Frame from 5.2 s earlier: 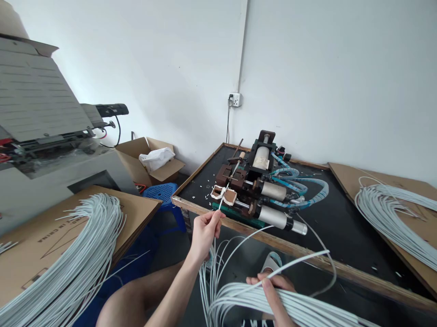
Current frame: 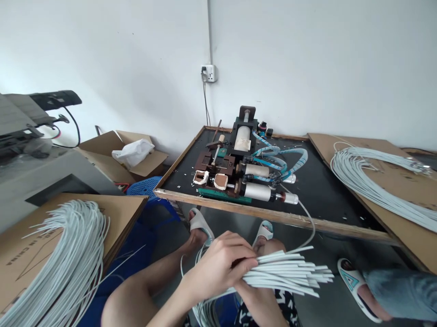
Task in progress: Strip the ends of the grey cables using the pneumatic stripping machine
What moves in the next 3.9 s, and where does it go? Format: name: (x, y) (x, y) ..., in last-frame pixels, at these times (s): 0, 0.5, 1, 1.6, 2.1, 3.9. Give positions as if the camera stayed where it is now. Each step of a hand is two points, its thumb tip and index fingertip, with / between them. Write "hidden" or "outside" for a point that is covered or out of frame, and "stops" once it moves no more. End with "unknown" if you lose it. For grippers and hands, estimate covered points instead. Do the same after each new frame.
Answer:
single grey cable: hidden (250, 236) (250, 245) (205, 214) (206, 199) hidden
left hand: (258, 261)/(262, 269) (248, 238)/(251, 250) (247, 251)/(253, 259) (208, 216)/(209, 223) (209, 198)/(210, 209) (245, 252)/(253, 256)

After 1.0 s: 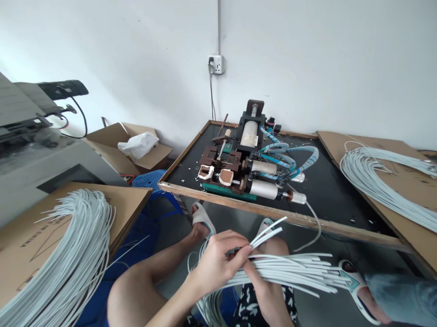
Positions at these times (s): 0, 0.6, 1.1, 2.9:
bundle of grey cables: (270, 270) (266, 269) (272, 261) (266, 265)
single grey cable: (254, 242) (209, 209) (210, 194) hidden
left hand: (251, 247)/(257, 256) (212, 211)/(212, 218) (213, 193)/(214, 204) (249, 249)/(257, 253)
right hand: (245, 254)/(240, 253) (249, 250)/(246, 249) (261, 241)/(254, 240) (236, 257)/(235, 256)

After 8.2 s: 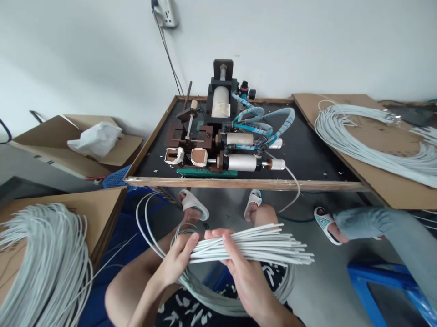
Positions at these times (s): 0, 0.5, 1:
bundle of grey cables: (239, 246) (246, 235) (247, 222)
right hand: (226, 231)/(214, 233) (225, 224)/(216, 223) (227, 217)/(217, 219)

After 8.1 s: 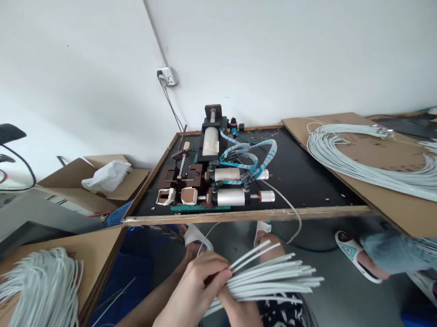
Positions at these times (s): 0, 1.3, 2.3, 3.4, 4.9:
bundle of grey cables: (253, 282) (247, 284) (254, 310) (252, 303) hidden
single grey cable: (236, 265) (172, 220) hidden hidden hidden
single grey cable: hidden hidden (192, 250) (172, 227) hidden
left hand: (232, 272)/(236, 286) (179, 218)/(183, 236) (190, 256)/(198, 246) (179, 227)/(185, 232) (184, 252)/(187, 243)
right hand: (230, 250)/(226, 246) (218, 263)/(213, 278) (229, 285)/(222, 298) (230, 279)/(220, 278) unknown

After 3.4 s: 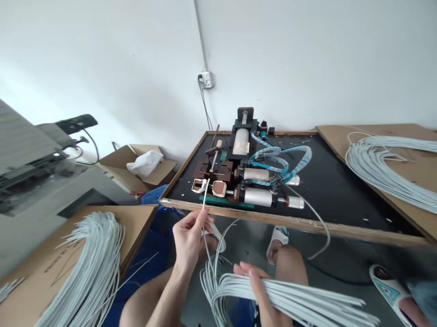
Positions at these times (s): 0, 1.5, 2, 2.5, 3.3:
bundle of grey cables: (270, 293) hidden (271, 299) (273, 295) (254, 301)
left hand: (209, 211)/(213, 218) (210, 234)/(211, 228) (241, 259)/(251, 246) (259, 283)/(259, 294) (226, 267)/(226, 278)

